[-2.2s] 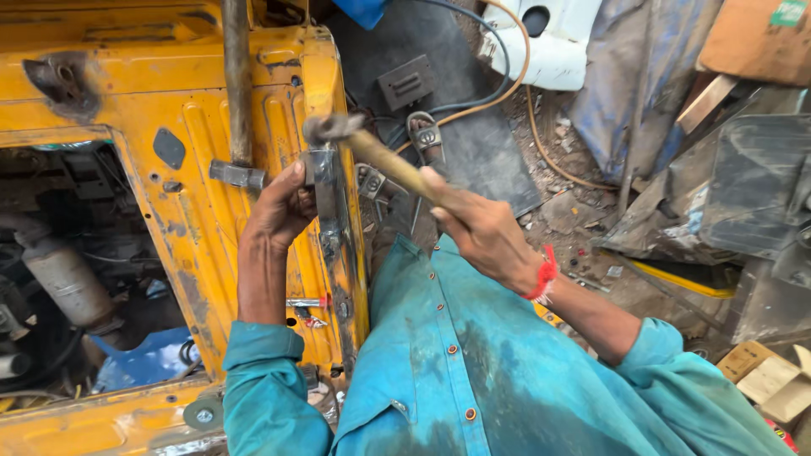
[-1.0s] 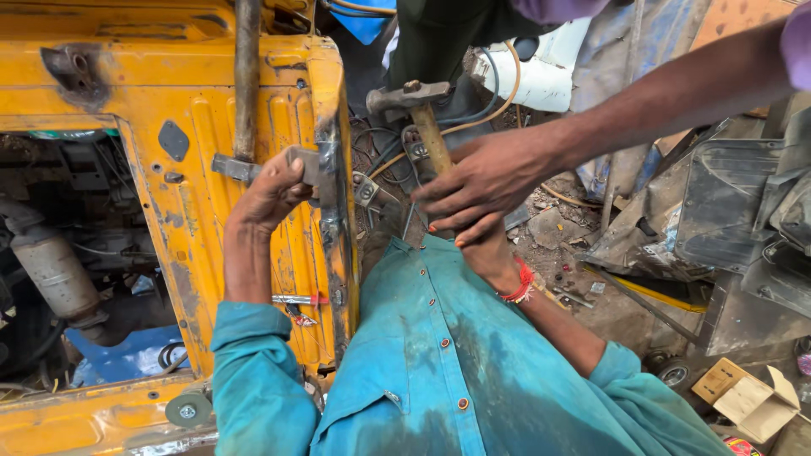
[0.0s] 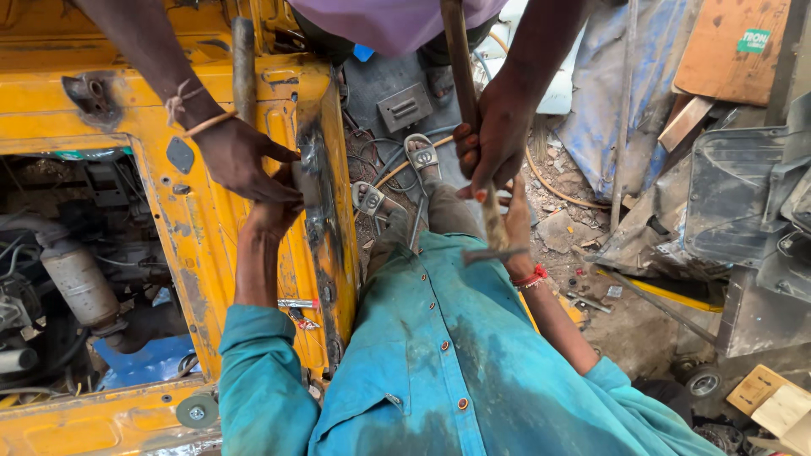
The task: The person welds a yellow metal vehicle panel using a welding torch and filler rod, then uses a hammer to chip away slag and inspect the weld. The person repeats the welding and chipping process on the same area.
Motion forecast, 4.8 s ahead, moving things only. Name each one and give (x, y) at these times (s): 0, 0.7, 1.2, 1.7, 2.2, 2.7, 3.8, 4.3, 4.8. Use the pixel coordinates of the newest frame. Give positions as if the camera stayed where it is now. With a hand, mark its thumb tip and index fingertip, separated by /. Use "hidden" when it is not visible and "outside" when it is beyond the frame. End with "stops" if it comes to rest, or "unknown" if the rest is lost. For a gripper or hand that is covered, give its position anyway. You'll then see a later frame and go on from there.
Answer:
thin filler rod: hidden (270, 263) (261, 238) (250, 209) (246, 237) (254, 235) (139, 285) (177, 266) (256, 278)
left hand: (287, 170)/(299, 167) (254, 216)/(244, 198) (258, 233)/(255, 232) (266, 233)/(253, 233) (265, 247)/(257, 249) (260, 250)/(256, 253) (192, 271)/(196, 262) (218, 298)/(222, 281) (286, 304)/(296, 300)
right hand: (495, 190)/(501, 171) (484, 213)/(487, 191) (494, 233)/(494, 221) (495, 236)/(494, 224) (494, 233)/(494, 223) (491, 232)/(490, 221) (493, 221)/(490, 212) (492, 218)/(490, 208) (492, 213)/(489, 204)

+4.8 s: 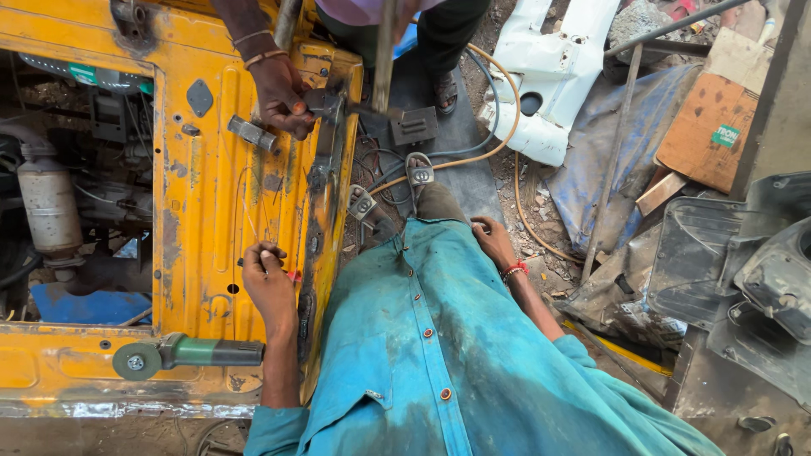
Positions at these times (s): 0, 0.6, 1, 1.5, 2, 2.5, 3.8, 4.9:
thin filler rod: (248, 213) (262, 212) (263, 212) (266, 215) (264, 212) (263, 215) (251, 221) (224, 223)
left hand: (269, 250)/(279, 250) (268, 263)/(276, 263) (271, 263)/(280, 261) (272, 265)/(280, 263) (272, 264)/(280, 261) (272, 275)/(280, 273) (257, 276)/(265, 269) (261, 283)/(272, 278)
right hand: (475, 226)/(473, 219) (475, 224)/(473, 216) (474, 223)/(473, 217) (475, 223)/(473, 217) (475, 221)/(473, 214) (475, 220)/(473, 214) (476, 217)/(474, 211) (464, 196)/(463, 189)

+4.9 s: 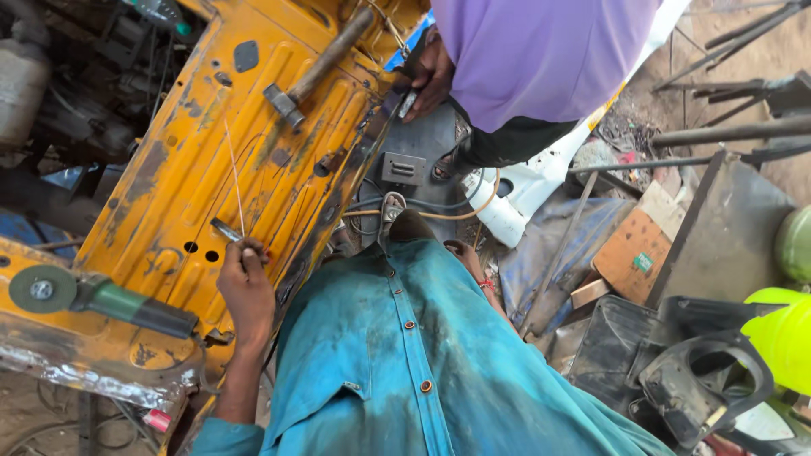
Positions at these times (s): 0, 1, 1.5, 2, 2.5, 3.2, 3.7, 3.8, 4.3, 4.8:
thin filler rod: (236, 177) (197, 218) (161, 181) (159, 189) (161, 192) (157, 190) (156, 190) (155, 188) (152, 183) (150, 183)
left hand: (247, 249)/(258, 248) (215, 260)/(224, 257) (187, 269)/(197, 266) (182, 271)/(194, 268) (184, 273)/(196, 269) (183, 272)/(194, 269) (181, 272)/(193, 267) (180, 272)/(192, 267) (178, 269)/(191, 265) (176, 269)/(186, 265)
right hand: (442, 242)/(441, 237) (458, 246)/(453, 241) (460, 256)/(455, 252) stops

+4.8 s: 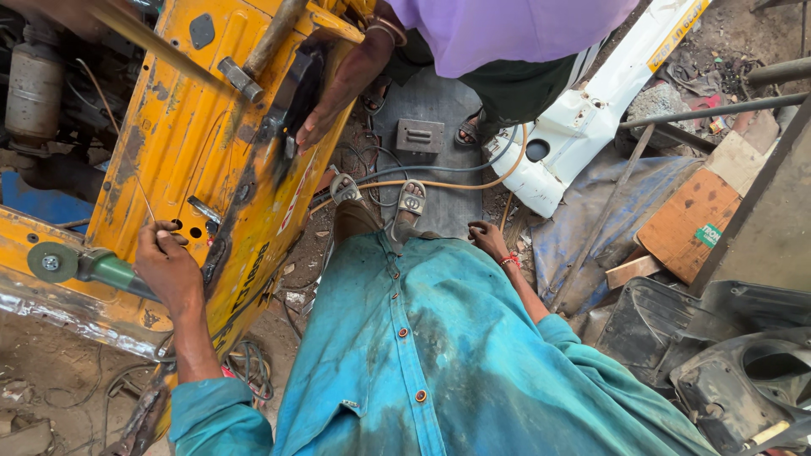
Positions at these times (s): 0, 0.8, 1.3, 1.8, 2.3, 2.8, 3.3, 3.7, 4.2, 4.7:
thin filler rod: (129, 152) (128, 152) (127, 153) (129, 153) (125, 151) (125, 155) (127, 155) (126, 156) (124, 156) (151, 184)

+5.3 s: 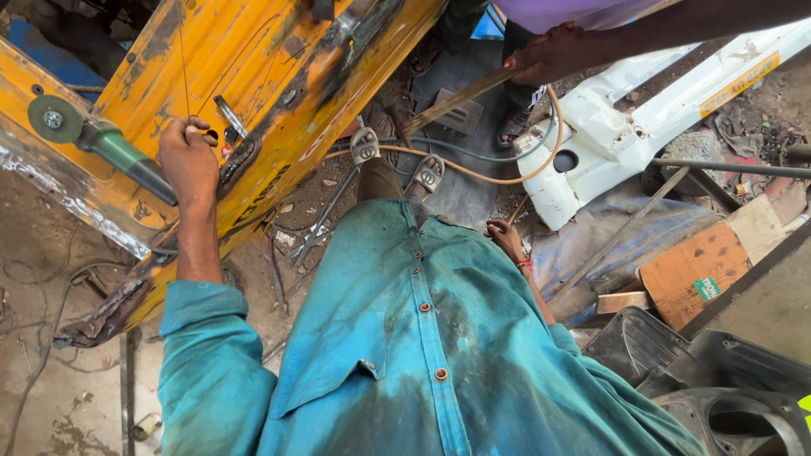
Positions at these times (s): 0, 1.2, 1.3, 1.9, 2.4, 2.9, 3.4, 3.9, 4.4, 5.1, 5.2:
thin filler rod: (184, 61) (190, 55) (195, 58) (192, 69) (186, 70) (187, 42) (182, 38) (182, 35) (185, 33) stops
right hand: (486, 220)/(483, 215) (487, 216)/(483, 211) (487, 216)/(483, 212) (487, 216)/(483, 212) (488, 215)/(485, 211) (489, 216)/(485, 213) (488, 216)/(484, 212) (488, 217)/(484, 212) (488, 218)/(484, 213) (496, 228)/(493, 220) (521, 223)/(517, 217)

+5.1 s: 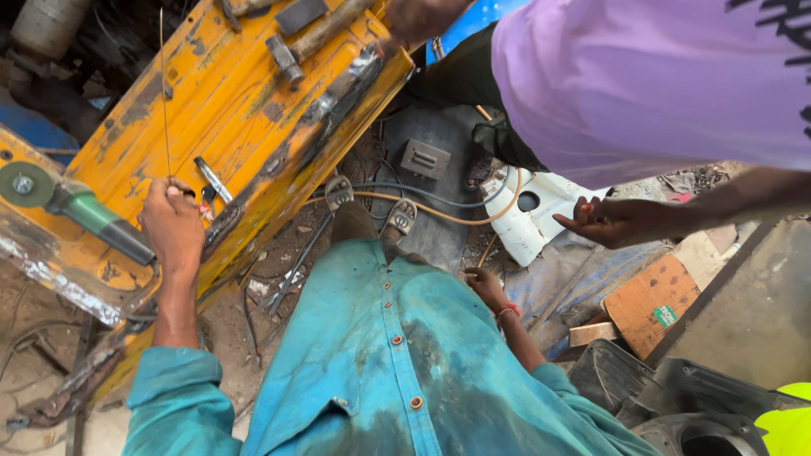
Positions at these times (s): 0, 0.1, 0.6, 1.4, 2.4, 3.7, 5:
thin filler rod: (165, 101) (159, 104) (153, 93) hidden hidden (249, 208) outside
steel gas lighter with red end: (213, 180) (213, 180) (213, 180) (213, 180) (202, 157) (184, 196) outside
gas welding torch with hoses: hidden hidden hidden hidden outside (392, 11) (593, 69)
left hand: (172, 188)/(184, 190) (171, 190)/(182, 191) (168, 190)/(179, 189) (212, 176)/(212, 177) (231, 195)/(229, 190) (205, 232)/(206, 227) (59, 3)/(88, 11)
right hand: (468, 268)/(465, 259) (491, 261)/(488, 255) (453, 255)/(467, 244) (429, 224)/(430, 224) (435, 192)/(440, 187) (406, 31)/(418, 38) (544, 91)/(558, 95)

